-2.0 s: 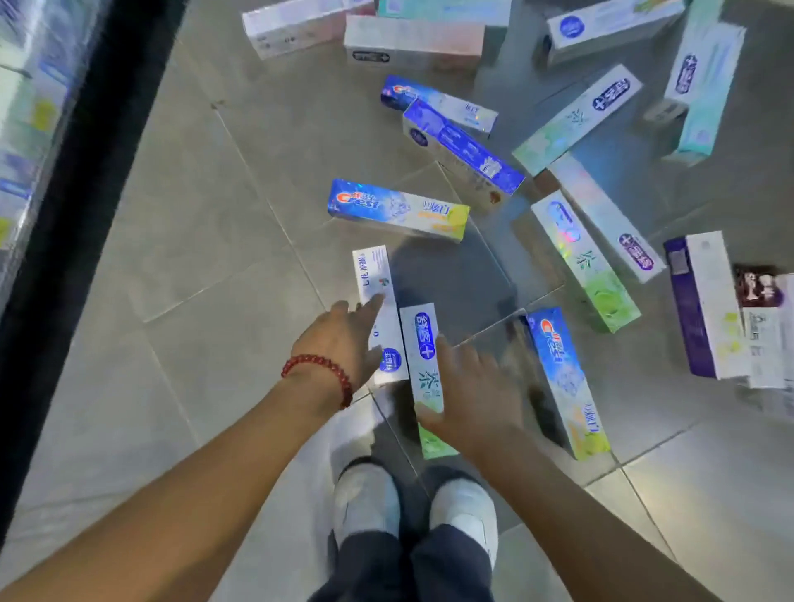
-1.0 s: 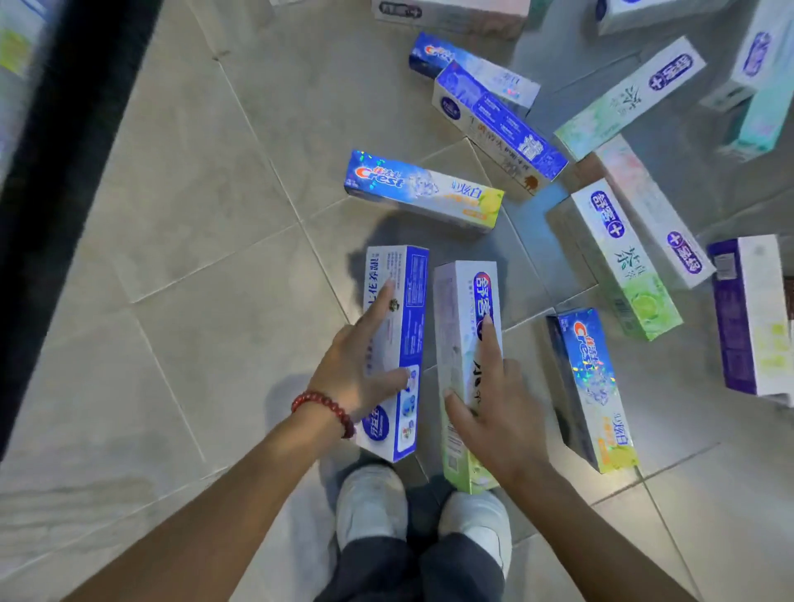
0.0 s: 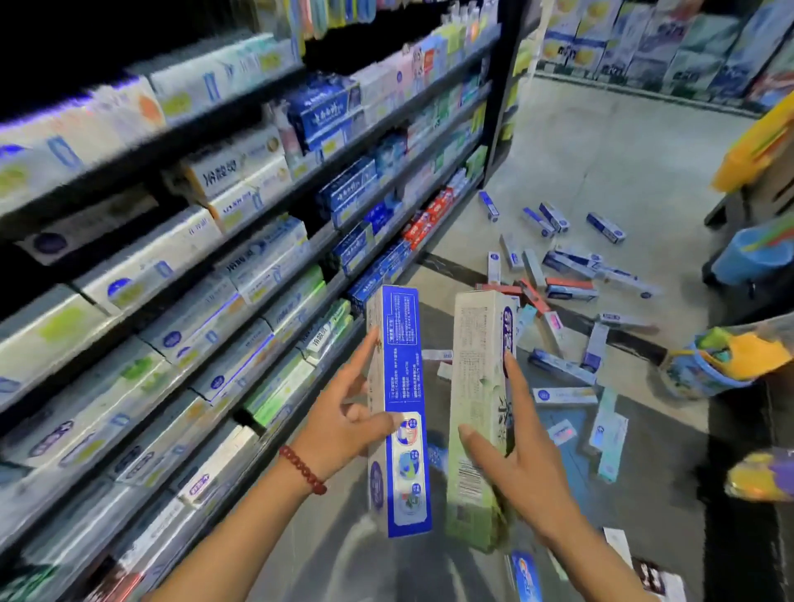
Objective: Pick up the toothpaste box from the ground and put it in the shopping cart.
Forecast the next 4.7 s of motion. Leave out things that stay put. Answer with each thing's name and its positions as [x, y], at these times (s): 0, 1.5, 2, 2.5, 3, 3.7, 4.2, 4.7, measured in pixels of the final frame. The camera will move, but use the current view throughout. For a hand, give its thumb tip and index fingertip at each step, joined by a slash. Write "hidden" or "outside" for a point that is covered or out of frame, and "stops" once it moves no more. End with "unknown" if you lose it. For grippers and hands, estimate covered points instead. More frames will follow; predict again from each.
white toothpaste box with blue side panel: [398, 410] hidden hidden hidden hidden outside hidden hidden
white and green tea toothpaste box: [481, 420] hidden hidden hidden hidden outside outside outside

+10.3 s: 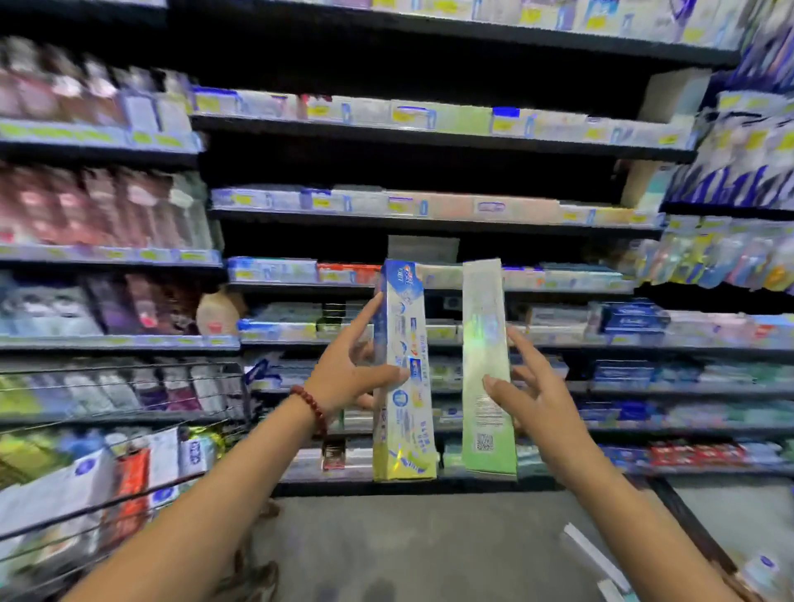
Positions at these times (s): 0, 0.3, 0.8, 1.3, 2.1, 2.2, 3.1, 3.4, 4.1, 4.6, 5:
blue and yellow Crest toothpaste box: [404, 370] [226, 351] [122, 351] [150, 341] [189, 437] [194, 445] [192, 405] [192, 405] hidden hidden hidden
white and lime green tea toothpaste box: [488, 369] [304, 334] [185, 340] [195, 331] [216, 422] [221, 429] [224, 438] [224, 438] hidden hidden hidden
left hand: [408, 374]/[386, 295] [241, 358]/[221, 292] [146, 361]/[120, 312] [163, 353]/[136, 321] [204, 442]/[194, 416] [209, 447]/[200, 424] [225, 350]/[232, 330] [282, 311]/[292, 296] [531, 440]/[560, 411] [773, 584]/outside outside
right hand: [483, 378]/[505, 322] [309, 346]/[321, 299] [194, 353]/[207, 314] [200, 349]/[205, 319] [206, 437]/[221, 412] [210, 443]/[226, 419] [238, 361]/[249, 345] [309, 341]/[317, 323] [600, 572]/[632, 552] outside outside

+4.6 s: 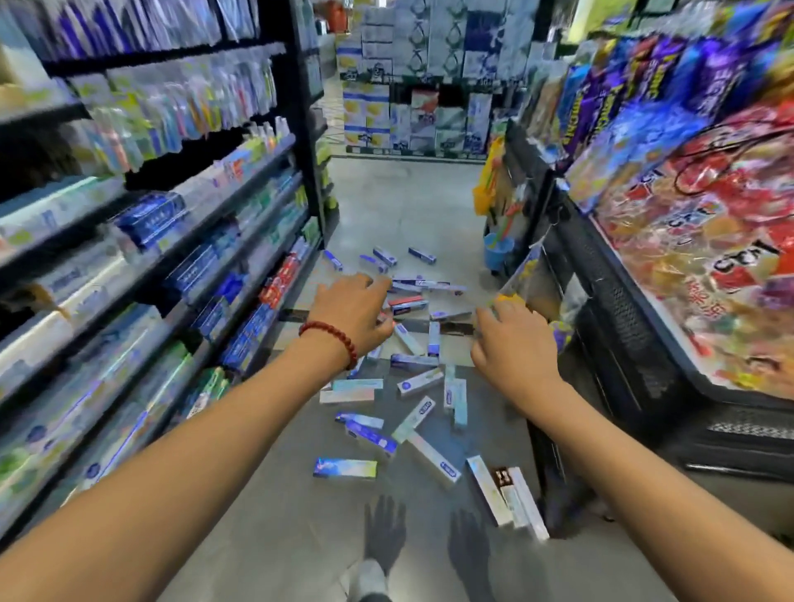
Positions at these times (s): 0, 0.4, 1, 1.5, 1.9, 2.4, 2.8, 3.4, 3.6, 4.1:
blue and white toothpaste box with orange lettering: [370, 437] [370, 437] [370, 437] [370, 437] [369, 439] [382, 411] [381, 360] [346, 239] [328, 188] [265, 105]
pale pink toothpaste box: [434, 458] [434, 458] [434, 458] [434, 458] [435, 461] [426, 421] [413, 363] [375, 220] [363, 164] [339, 56]
left hand: [389, 311]/[386, 281] [392, 270]/[394, 247] [400, 317]/[399, 300] [387, 424]/[393, 404] [380, 443]/[385, 439] [389, 411]/[386, 400] [384, 352]/[372, 329] [346, 217]/[322, 192] [328, 153]/[297, 122] [259, 46]/outside
right hand: [489, 369]/[495, 342] [463, 304]/[467, 291] [436, 333]/[436, 322] [421, 435]/[421, 419] [424, 454]/[416, 428] [417, 413]/[423, 385] [405, 351]/[415, 324] [366, 210]/[374, 172] [349, 152]/[358, 106] [306, 38]/outside

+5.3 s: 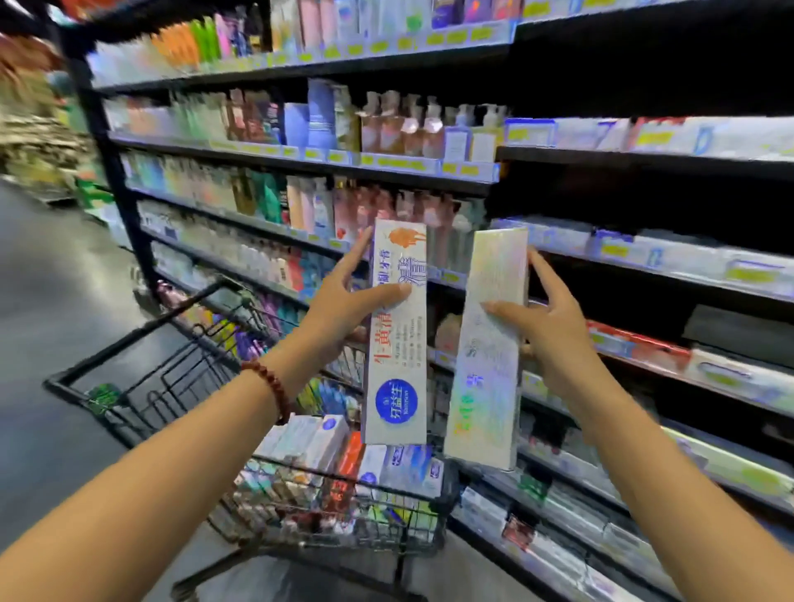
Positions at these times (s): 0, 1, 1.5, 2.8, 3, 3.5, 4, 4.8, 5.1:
blue and white toothpaste box with orange lettering: [398, 333] [383, 422] [384, 457] hidden hidden hidden hidden hidden hidden
pale pink toothpaste box: [489, 348] [428, 419] [421, 456] hidden hidden hidden hidden hidden hidden
left hand: [403, 287]/[377, 231] [387, 403]/[371, 376] [394, 449]/[387, 422] [687, 521]/[736, 501] outside unknown
right hand: [487, 304]/[522, 247] [421, 400]/[440, 376] [415, 442]/[436, 421] outside outside unknown

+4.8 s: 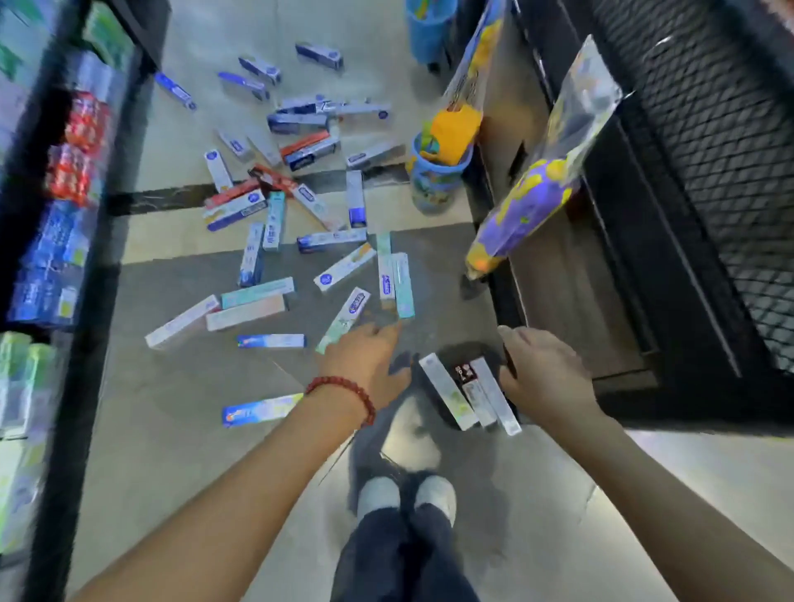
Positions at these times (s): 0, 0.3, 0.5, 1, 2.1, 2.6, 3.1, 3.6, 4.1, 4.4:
maroon and white SP-4 toothpaste box: [475, 393] [475, 393] [475, 393] [472, 392] [440, 377] [371, 326] hidden hidden hidden hidden
white toothpaste box with round blue logo: [496, 396] [496, 396] [496, 396] [484, 383] [469, 384] [442, 347] hidden hidden hidden hidden
left hand: [407, 365]/[396, 324] [444, 390]/[438, 363] [457, 393]/[449, 366] [472, 382]/[457, 353] [455, 362]/[431, 331] [386, 309]/[348, 251] unknown
right hand: [502, 361]/[500, 327] [486, 387]/[489, 364] [483, 393]/[488, 374] [475, 383]/[487, 357] [460, 374]/[476, 340] [432, 329]/[455, 263] unknown

